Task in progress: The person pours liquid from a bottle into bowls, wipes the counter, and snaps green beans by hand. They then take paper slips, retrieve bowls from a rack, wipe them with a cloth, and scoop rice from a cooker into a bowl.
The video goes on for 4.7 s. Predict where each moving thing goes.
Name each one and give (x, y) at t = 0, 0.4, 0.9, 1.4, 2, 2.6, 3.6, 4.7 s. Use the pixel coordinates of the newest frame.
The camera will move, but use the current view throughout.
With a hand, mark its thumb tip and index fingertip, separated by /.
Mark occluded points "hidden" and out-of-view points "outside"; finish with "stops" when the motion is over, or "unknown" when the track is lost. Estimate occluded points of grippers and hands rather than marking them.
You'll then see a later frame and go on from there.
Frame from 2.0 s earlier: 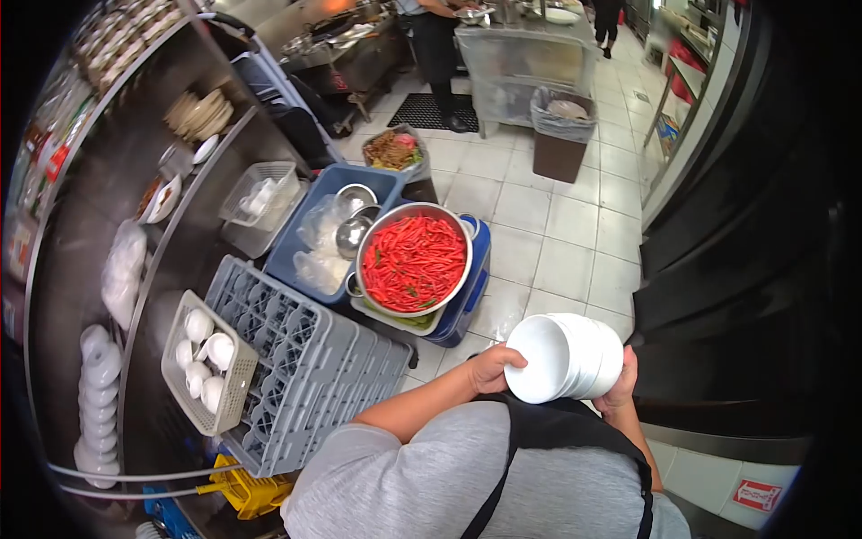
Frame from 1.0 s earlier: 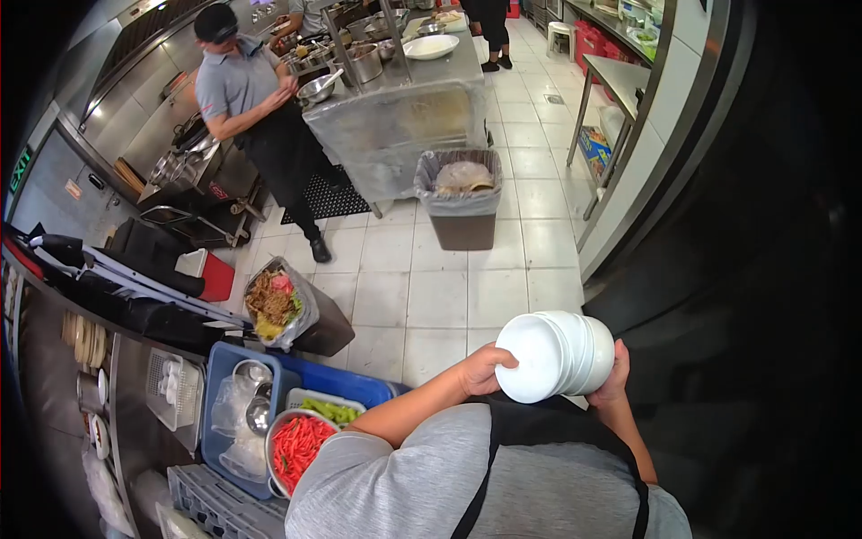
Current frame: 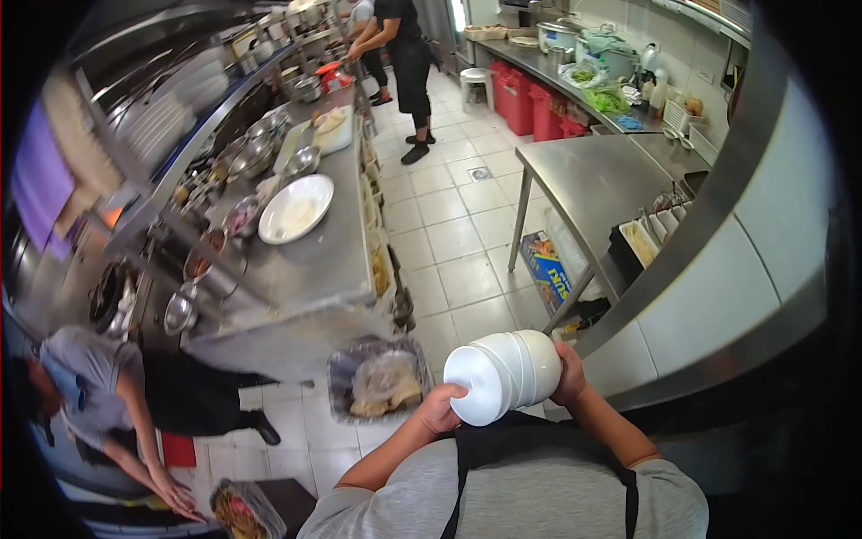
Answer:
white bowl: (475, 385) (479, 225) (444, 139) (478, 104) (483, 73) (503, 59) (549, 52) (563, 55)
cream bowl: (541, 365) (522, 210) (472, 134) (505, 109) (504, 80) (520, 64) hidden hidden
left hand: (464, 393)/(484, 375) (471, 235)/(479, 230) (440, 147)/(447, 152) (470, 108)/(480, 115) (478, 74)/(487, 81) (499, 59)/(506, 66) (543, 46)/(549, 51) (560, 52)/(563, 50)
right hand: (558, 339)/(523, 341) (529, 185)/(507, 193) (474, 118)/(460, 125) (512, 101)/(499, 105) (511, 75)/(503, 77) (523, 57)/(521, 63) (559, 57)/(557, 63) (569, 48)/(573, 50)

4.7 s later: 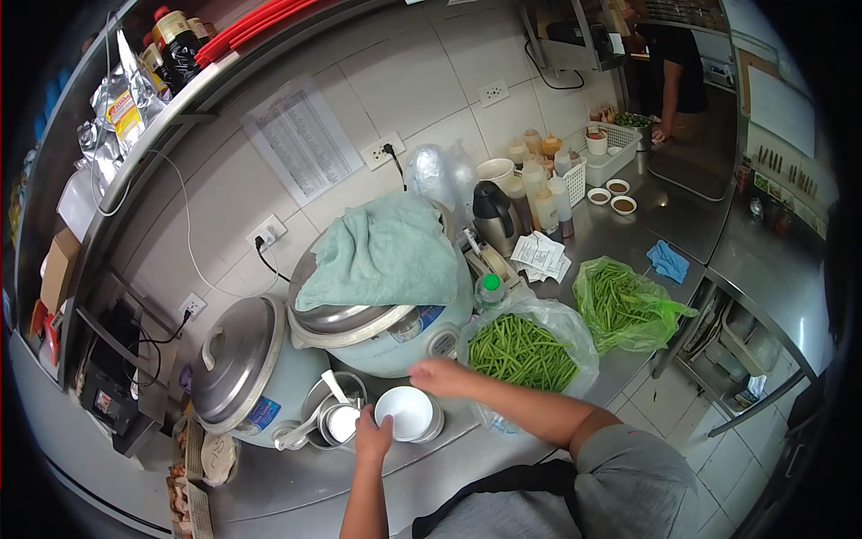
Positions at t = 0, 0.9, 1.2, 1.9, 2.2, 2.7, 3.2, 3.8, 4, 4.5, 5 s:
white bowl: (403, 412) (388, 410) (374, 406) (368, 449) (371, 466) (379, 473) (376, 465) (358, 461) stops
white bowl: hidden hidden (360, 428) (360, 428) (360, 428) (360, 428) (360, 428) (370, 425) (355, 418) (366, 433) (360, 446)
green cloth: (382, 253) (447, 234) (473, 403) (453, 451) (426, 456) (441, 459) (478, 387) (476, 396) (451, 403) (445, 408) (435, 420)
left hand: (388, 418)/(367, 406) (412, 415)/(408, 427) (384, 410)/(391, 409) (374, 441)/(359, 419) (368, 432)/(395, 421) (369, 454)/(402, 439) (387, 476)/(378, 479) (404, 440)/(399, 431) (399, 424)/(395, 424) (364, 413)/(380, 410) (371, 421)/(389, 408)
right hand: (413, 382)/(412, 372) (465, 172)/(436, 171) (432, 437)/(417, 403) (411, 409)/(401, 416) (407, 493)/(385, 454) (420, 492)/(403, 470) (470, 368)/(445, 359) (475, 373)/(457, 361) (447, 430)/(435, 408) (411, 387)/(404, 387) (409, 473)/(386, 439)

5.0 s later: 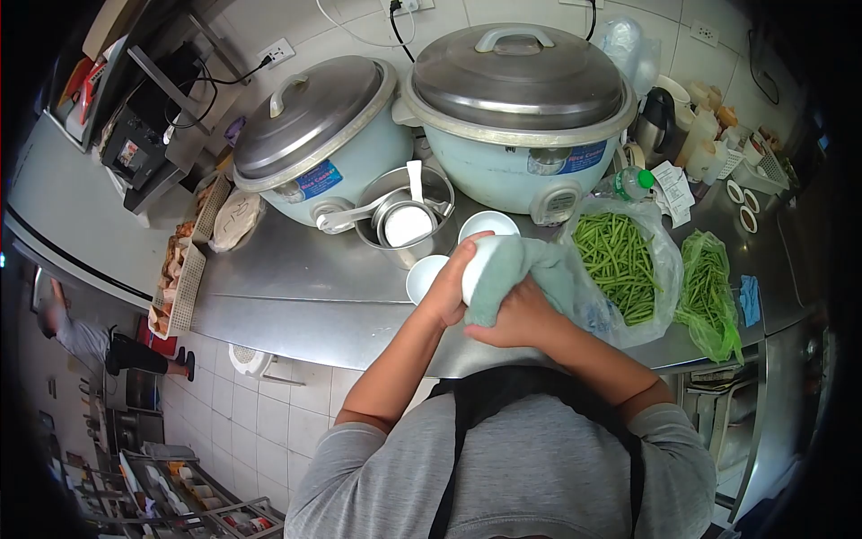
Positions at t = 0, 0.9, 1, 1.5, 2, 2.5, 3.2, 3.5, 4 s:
white bowl: (478, 274) (433, 278) (434, 278) (444, 286) (444, 286) (444, 286) hidden hidden hidden
white bowl: (489, 229) (489, 229) (489, 229) (499, 236) (508, 247) (542, 278) (469, 301) (439, 279) (430, 276)
white bowl: hidden hidden hidden hidden hidden hidden (522, 255) (522, 255) (503, 248)
green cloth: (523, 276) (576, 264) (574, 264) (565, 279) (568, 282) (558, 295) (547, 321) (565, 318) (580, 308)
left hand: (474, 242)/(495, 236) (440, 306)/(427, 298) (436, 311)/(427, 301) (495, 277)/(491, 271) (507, 275)/(499, 273) (510, 244)/(523, 251) (456, 250)/(452, 276) (459, 288)/(441, 293) (504, 285)/(502, 268)
right hand: (476, 324)/(475, 273) (625, 229)/(589, 217) (619, 239)/(589, 225) (599, 258)/(571, 246) (585, 265)/(569, 250) (565, 236)/(537, 233) (527, 322)/(514, 290) (560, 299)/(546, 272) (607, 286)/(573, 264)

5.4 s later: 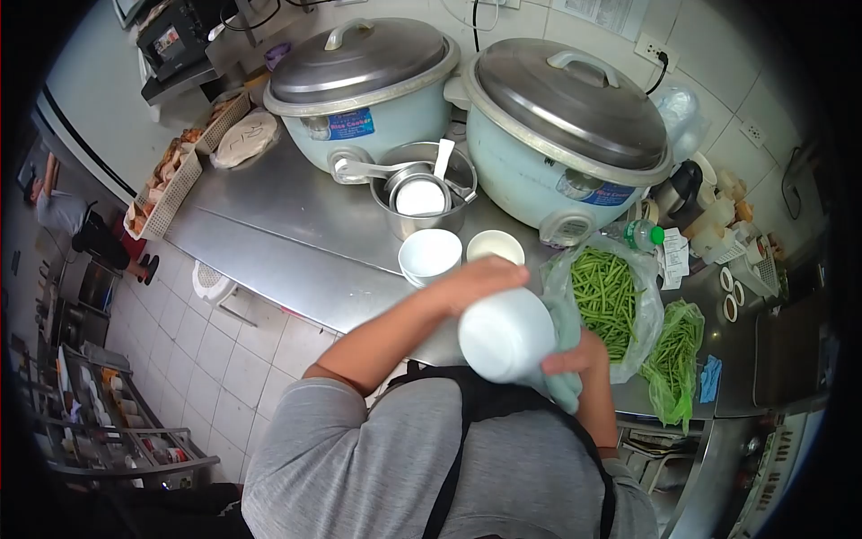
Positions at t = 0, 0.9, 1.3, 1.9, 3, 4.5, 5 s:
white bowl: (506, 334) (433, 244) stops
cream bowl: (496, 249) (496, 249) (497, 256) (543, 305) (377, 288) (268, 228) (268, 232)
green cloth: (563, 344) (572, 333) (559, 313) (551, 346) (687, 70) hidden (500, 35)
steel rice cooker lid: (358, 59) (358, 59) (358, 59) (358, 59) (358, 59) (338, 72) (580, 72)
left hand: (525, 277)/(507, 299) (465, 270)/(459, 253) (499, 292)/(495, 282) (528, 255)/(539, 265) (332, 255)/(395, 253) (264, 220)/(288, 220) (255, 224)/(280, 221)
right hand: (546, 371)/(525, 323) (631, 334)/(608, 289) (612, 322)/(595, 291) (590, 301)/(557, 287) outside outside/(346, 7) (617, 19)/(647, 48)

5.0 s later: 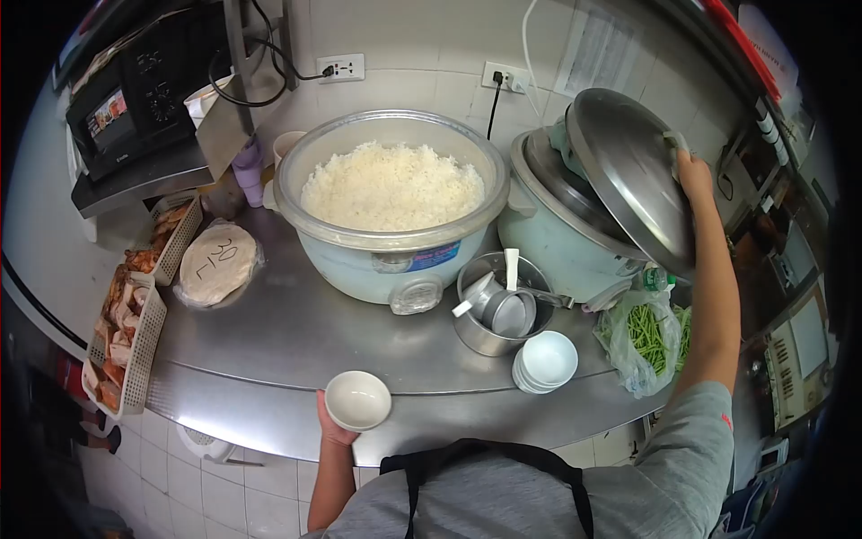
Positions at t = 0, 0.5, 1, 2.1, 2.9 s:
cream bowl: (357, 400) (351, 400) (354, 395) (292, 178) (307, 153)
steel rice cooker lid: (633, 179) (591, 174) (600, 167) stops
white rice paddle: (512, 268) (512, 268) (510, 279) (579, 223) (454, 164)
left hand: (315, 390)/(349, 377) (310, 398)/(339, 378) (310, 387)/(346, 372) (245, 162)/(283, 151) (270, 135)/(297, 131)
right hand: (681, 149)/(685, 162) (609, 136)/(621, 136) (515, 273)/(507, 271) (603, 232)/(606, 223) (457, 155)/(461, 153)

